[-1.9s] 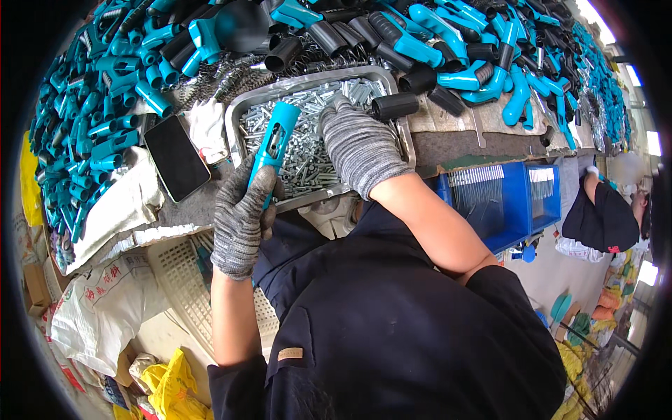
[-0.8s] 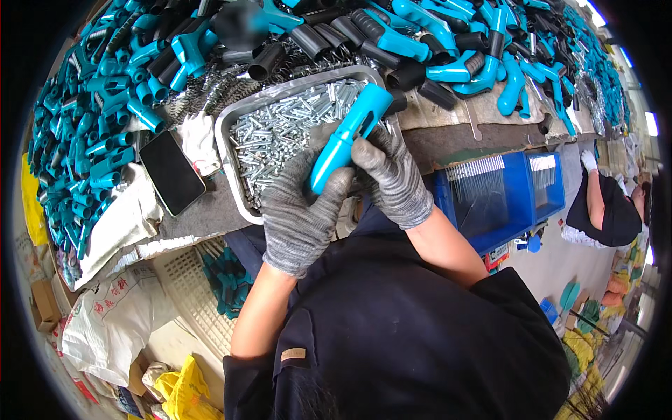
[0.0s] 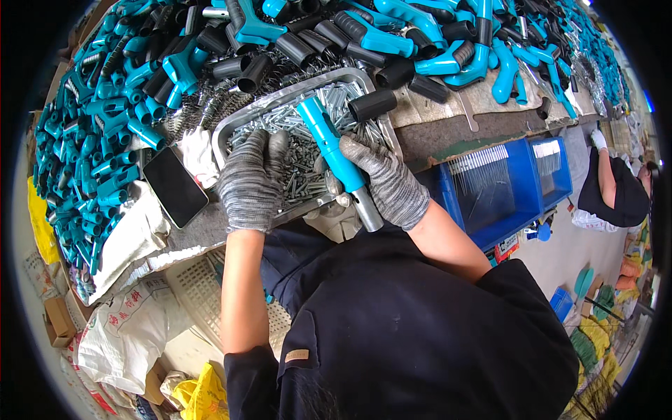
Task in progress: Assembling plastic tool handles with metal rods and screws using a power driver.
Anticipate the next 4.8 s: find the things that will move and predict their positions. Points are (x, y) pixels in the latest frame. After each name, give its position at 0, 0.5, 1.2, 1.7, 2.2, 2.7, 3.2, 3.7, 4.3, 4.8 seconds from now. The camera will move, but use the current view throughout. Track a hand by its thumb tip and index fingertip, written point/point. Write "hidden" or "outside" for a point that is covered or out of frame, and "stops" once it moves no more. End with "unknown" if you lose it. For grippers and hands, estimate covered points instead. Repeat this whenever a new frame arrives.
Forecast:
teal slotted housing with metal tube: (332, 147) (329, 146) (332, 141) (364, 132) (350, 142) (358, 151) (443, 111) (487, 105) (376, 178) (364, 157)
black ribbed sleeve: (372, 104) (372, 104) (372, 104) (372, 104) (372, 104) (372, 104) (372, 104) (384, 103) (310, 150) (327, 131)
left hand: (289, 141)/(267, 141) (340, 151)/(326, 153) (342, 132)/(325, 141) (294, 153)/(289, 143) (320, 153)/(316, 145) (344, 160)/(337, 159) (419, 158)/(397, 156) (388, 112)/(382, 76) (313, 140)/(310, 127) (333, 106)/(307, 126)
right hand: (347, 138)/(324, 164) (353, 153)/(325, 137) (352, 148)/(324, 128) (383, 118)/(352, 128) (367, 127)/(326, 138) (387, 128)/(345, 155) (467, 113)/(410, 112) (504, 107)/(468, 99) (390, 185)/(374, 205) (345, 162)/(339, 98)

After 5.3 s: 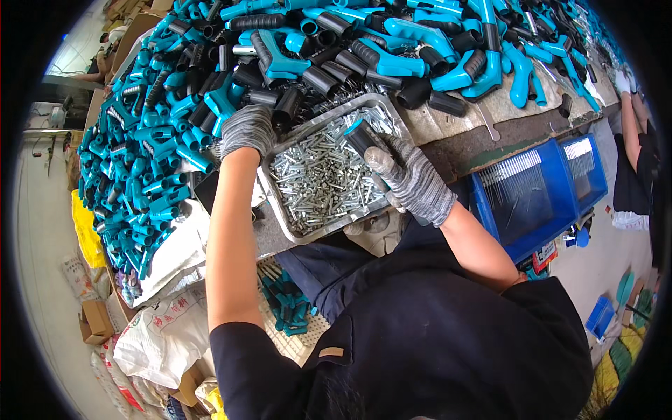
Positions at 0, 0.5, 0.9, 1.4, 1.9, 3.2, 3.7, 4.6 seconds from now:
teal slotted housing with metal tube: (376, 160) (379, 170) (373, 177) (397, 168) (400, 162) (416, 196) (396, 202) (406, 192)
black ribbed sleeve: (363, 141) (363, 140) (348, 161) (373, 149) (376, 142) (382, 161) (366, 172) (395, 161)
teal pistol-grip handle: (278, 64) (278, 64) (278, 64) (279, 52) (280, 38) (305, 109) (291, 129) (361, 76)
left hand: (278, 128)/(266, 123) (229, 131)/(225, 120) (328, 128)/(326, 108) (310, 47)/(278, 54) (290, 44)/(255, 13) (203, 85)/(272, 77) (265, 61)/(307, 61) (376, 61)/(378, 58)
right hand: (370, 156)/(367, 135) (369, 154)/(366, 123) (349, 180)/(344, 155) (373, 169)/(371, 141) (377, 158)/(376, 125) (397, 158)/(364, 181) (386, 169)/(369, 195) (369, 216)/(368, 174)

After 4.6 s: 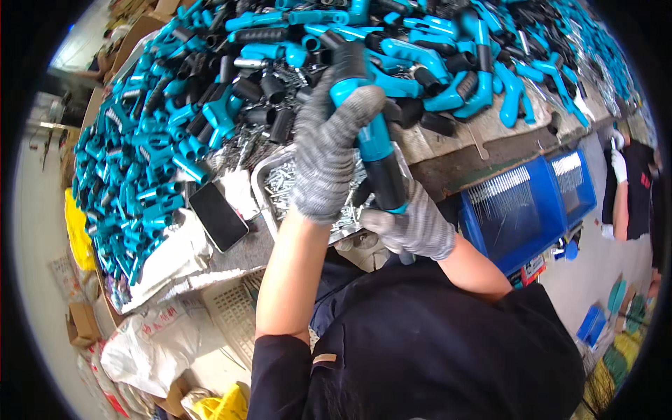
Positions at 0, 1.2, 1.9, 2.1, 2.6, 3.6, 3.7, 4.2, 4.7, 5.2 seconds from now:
teal slotted housing with metal tube: (396, 209) (446, 191) (443, 186) (442, 181) (454, 184) (456, 172) (453, 170) (458, 173) stops
black ribbed sleeve: (386, 181) (492, 201) (489, 181) (486, 175) (503, 173) (495, 166) (490, 160) (499, 167) (494, 167) (498, 158)
teal pistol-grip handle: (357, 100) (541, 206) (529, 173) (521, 165) (543, 160) (524, 160) (516, 152) (529, 162) (528, 161) (534, 144)
threaded metal nozzle: hidden hidden (353, 200) (339, 200) (360, 208) (361, 192) (365, 197) (362, 193) (372, 194) (369, 217)
left hand: (373, 89)/(374, 84) (240, 105)/(244, 102) (345, 197)/(343, 196) (356, 209)/(344, 186) (351, 186)/(349, 233) (373, 198)/(363, 181) (376, 201)/(367, 184) (376, 200)/(364, 177) (367, 212)/(354, 189) (399, 236)/(374, 167)
right hand: (361, 232)/(360, 192) (418, 193)/(391, 173) (391, 206)/(386, 183) (395, 200)/(382, 182) (396, 208)/(387, 189) (421, 177)/(401, 169) (424, 176)/(403, 171) (418, 186)/(403, 166) (416, 180)/(402, 171) (409, 189)/(401, 184)

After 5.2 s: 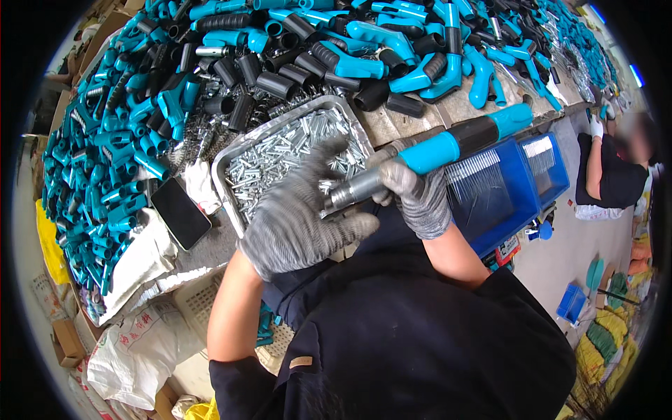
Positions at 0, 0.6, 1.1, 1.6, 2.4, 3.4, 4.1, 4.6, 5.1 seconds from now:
teal slotted housing with metal tube: (429, 153) (360, 249) hidden hidden hidden (338, 237) hidden hidden hidden
black ribbed sleeve: (474, 134) (392, 245) hidden hidden hidden (331, 249) hidden hidden hidden
teal pistol-grip handle: (512, 119) (455, 235) (350, 227) (354, 226) hidden (328, 272) (237, 316) hidden hidden
teal pistol-grip handle: (351, 66) (351, 66) (351, 66) (351, 66) (351, 66) (351, 66) (351, 66) (351, 66) (332, 59)
left hand: (368, 220)/(339, 147) (340, 262)/(349, 245) (299, 225)/(285, 209) (302, 212)/(294, 197) (371, 236)/(362, 217) (335, 276)/(322, 265) (229, 311)/(228, 315) (203, 260)/(171, 253) (209, 234)/(182, 230)
right hand: (377, 168)/(368, 164) (464, 199)/(416, 211) (350, 237)/(355, 224) (353, 233)/(354, 222) (333, 253)/(335, 232) (342, 212)/(335, 214) (318, 247)/(318, 249) (369, 165)/(354, 160) (351, 76)/(343, 51)

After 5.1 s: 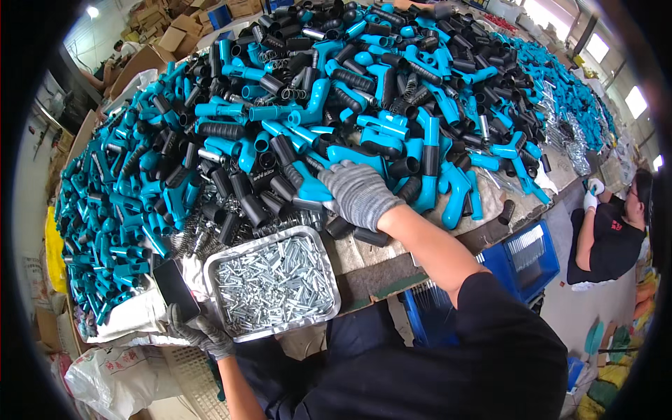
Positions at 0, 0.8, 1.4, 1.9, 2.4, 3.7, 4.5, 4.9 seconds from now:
slotted metal tube: hidden hidden hidden (202, 306) (216, 315) (203, 352) (264, 293) (258, 297)
short silver metal cylinder: (210, 155) (210, 155) (210, 155) (210, 155) (212, 148) (236, 344) (268, 279) (262, 284)
teal pistol-grip handle: (310, 187) (301, 160) (295, 141) stops
left hand: (198, 318)/(176, 306) (201, 314)/(182, 301) (206, 309)/(192, 301) (173, 303)/(200, 299) (192, 313)/(214, 308) (218, 361)/(204, 333) (262, 303)/(262, 296) (262, 303)/(256, 295)
right hand: (328, 202)/(324, 175) (343, 127)/(345, 120) (341, 92)/(364, 103) (211, 295)/(224, 292) (216, 156)/(225, 142) (270, 338)/(263, 319) (447, 276)/(448, 273) (445, 277)/(446, 276)

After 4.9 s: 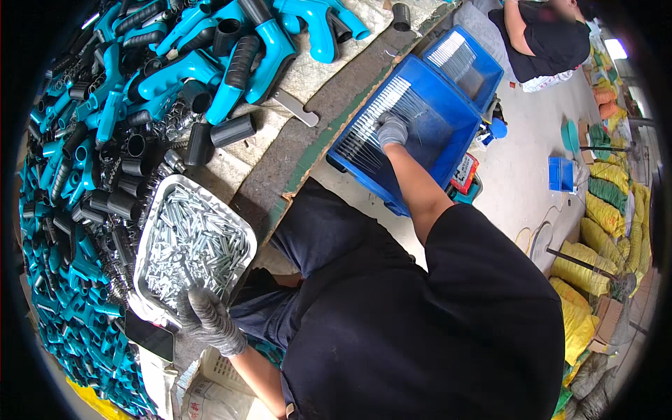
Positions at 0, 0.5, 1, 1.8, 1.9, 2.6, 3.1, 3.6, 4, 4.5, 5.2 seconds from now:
slotted metal tube: (193, 283) (183, 304) (217, 305) (220, 312) (220, 311) (209, 288) (200, 271) (190, 285) (219, 323) hidden hidden
short silver metal cylinder: (187, 269) (175, 288) (194, 286) (205, 303) (199, 303) (192, 282) (190, 264) (177, 280) (209, 317) hidden hidden
thin metal rod: hidden (408, 101) (224, 261) (204, 269) (204, 263) hidden hidden hidden hidden hidden hidden
teal slotted housing: hidden hidden hidden hidden hidden hidden (172, 36) (124, 77) (234, 225) (227, 298) (184, 314)
left hand: (198, 288)/(193, 282) (182, 313)/(186, 296) (232, 298)/(229, 289) (222, 312)/(223, 302) (221, 310)/(223, 300) (214, 297)/(213, 290) (203, 279)/(209, 274) (188, 288)/(203, 287) (225, 332)/(228, 323) (210, 322)/(224, 313) (192, 330)/(202, 320)
right hand: (378, 123)/(379, 121) (410, 95)/(404, 100) (221, 252)/(225, 259) (192, 243)/(197, 246) (193, 256)/(199, 256) (188, 256)/(192, 256) (182, 27)/(179, 7) (134, 96)/(129, 63) (211, 218)/(210, 173) (207, 281)/(216, 266) (201, 250)/(199, 238)

